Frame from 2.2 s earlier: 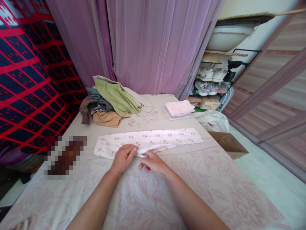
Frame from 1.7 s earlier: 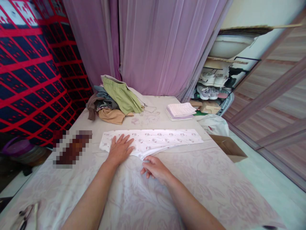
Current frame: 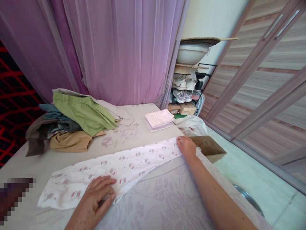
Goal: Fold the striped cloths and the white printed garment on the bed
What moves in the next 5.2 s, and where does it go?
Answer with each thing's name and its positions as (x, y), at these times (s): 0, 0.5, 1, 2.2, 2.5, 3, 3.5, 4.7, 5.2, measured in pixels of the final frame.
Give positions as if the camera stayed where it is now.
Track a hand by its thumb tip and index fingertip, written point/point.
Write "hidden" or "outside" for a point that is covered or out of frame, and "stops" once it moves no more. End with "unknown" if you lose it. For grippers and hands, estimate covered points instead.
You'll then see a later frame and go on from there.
left hand: (114, 197)/(112, 198) (113, 196)/(112, 197) (94, 170)/(96, 167) (97, 166)/(97, 164) (129, 188)/(127, 189) (128, 196)/(131, 183) (114, 205)/(117, 198) (45, 202)/(46, 202) (47, 199)/(52, 194)
right hand: (179, 140)/(178, 141) (178, 138)/(179, 138) (177, 139)/(178, 140) (178, 139)/(178, 138) (178, 140)/(179, 137) (172, 142)/(171, 137) (141, 171)/(137, 157) (117, 203)/(115, 202) (118, 203)/(116, 204)

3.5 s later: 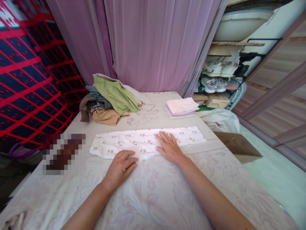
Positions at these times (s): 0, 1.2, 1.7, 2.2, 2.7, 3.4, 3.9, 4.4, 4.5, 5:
left hand: (135, 164)/(137, 161) (93, 149)/(93, 151) (94, 148)/(96, 147) (112, 157)/(116, 154) (120, 161)/(124, 157) (119, 158)/(121, 151) (113, 152)/(114, 150) (101, 149)/(102, 144) (96, 148)/(94, 143) (96, 156)/(98, 153)
right hand: (157, 147)/(155, 136) (137, 163)/(136, 162) (138, 163)/(136, 164) (138, 165)/(136, 165) (138, 164)/(136, 166) (128, 139)/(125, 136) (122, 137)/(121, 135) stops

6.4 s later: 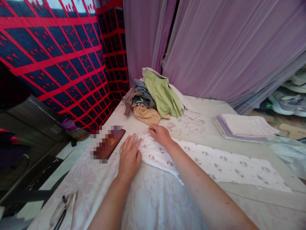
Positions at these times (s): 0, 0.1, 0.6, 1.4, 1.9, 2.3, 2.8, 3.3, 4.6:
smartphone in red-brown case: (109, 144) (109, 144) (109, 144) (111, 139) (109, 136) (110, 136) (108, 139) (109, 136) (109, 136)
left hand: (137, 151)/(141, 139) (139, 152)/(144, 140) (146, 153)/(146, 142) (117, 142)/(108, 134) (102, 133)/(111, 129) (107, 133)/(113, 129) (114, 141)/(108, 134) (150, 150)/(152, 141) (172, 151)/(167, 138)
right hand: (151, 130)/(148, 129) (154, 128)/(150, 127) (153, 149)/(151, 139) (153, 149)/(151, 140) unknown

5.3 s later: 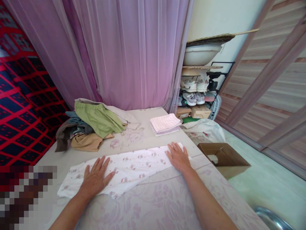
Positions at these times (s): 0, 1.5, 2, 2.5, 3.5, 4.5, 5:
white printed pants: (134, 166) (134, 166) (130, 166) (129, 167) (122, 168) stops
left hand: (112, 172)/(109, 159) (162, 167)/(159, 153) (163, 165)/(160, 153) (161, 164)/(158, 152) (161, 163)/(159, 151) unknown
right hand: (168, 151)/(169, 145) (181, 147)/(183, 148) (184, 147)/(184, 149) (184, 148)/(186, 148) (171, 151)/(172, 144) (190, 155)/(189, 157) (193, 154)/(191, 155)

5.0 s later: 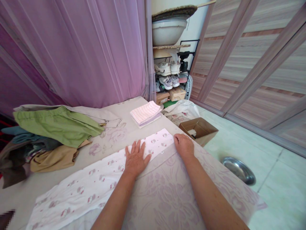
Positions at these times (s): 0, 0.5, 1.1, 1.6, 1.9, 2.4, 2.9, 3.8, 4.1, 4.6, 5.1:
white printed pants: (108, 174) (109, 175) (109, 175) (109, 175) (109, 175) (109, 175) (109, 175) (105, 180) stops
right hand: (176, 137)/(174, 137) (154, 143)/(153, 135) (158, 142)/(157, 134) (155, 141)/(155, 134) (109, 169)/(110, 157) (120, 168)/(121, 156) (114, 201)/(110, 201) (105, 216)/(106, 217) (109, 216)/(104, 215) (110, 217)/(102, 216) (109, 218)/(100, 217)

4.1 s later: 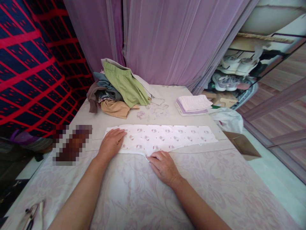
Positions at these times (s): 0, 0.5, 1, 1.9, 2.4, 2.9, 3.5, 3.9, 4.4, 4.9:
left hand: (123, 138)/(128, 134) (137, 145)/(140, 142) (141, 152)/(148, 146) (146, 155)/(150, 150) (152, 159)/(150, 160) (152, 160)/(149, 161) (151, 159)/(152, 159) (152, 160)/(150, 160) (182, 148)/(184, 142) (184, 153)/(184, 142)
right hand: (151, 162)/(147, 160) (151, 163)/(145, 160) (151, 163)/(145, 159) (168, 157)/(163, 151) (173, 155)/(169, 149) (186, 150)/(183, 144) (210, 140)/(210, 136) (205, 131)/(211, 135) (209, 127)/(210, 131) (216, 127)/(214, 128)

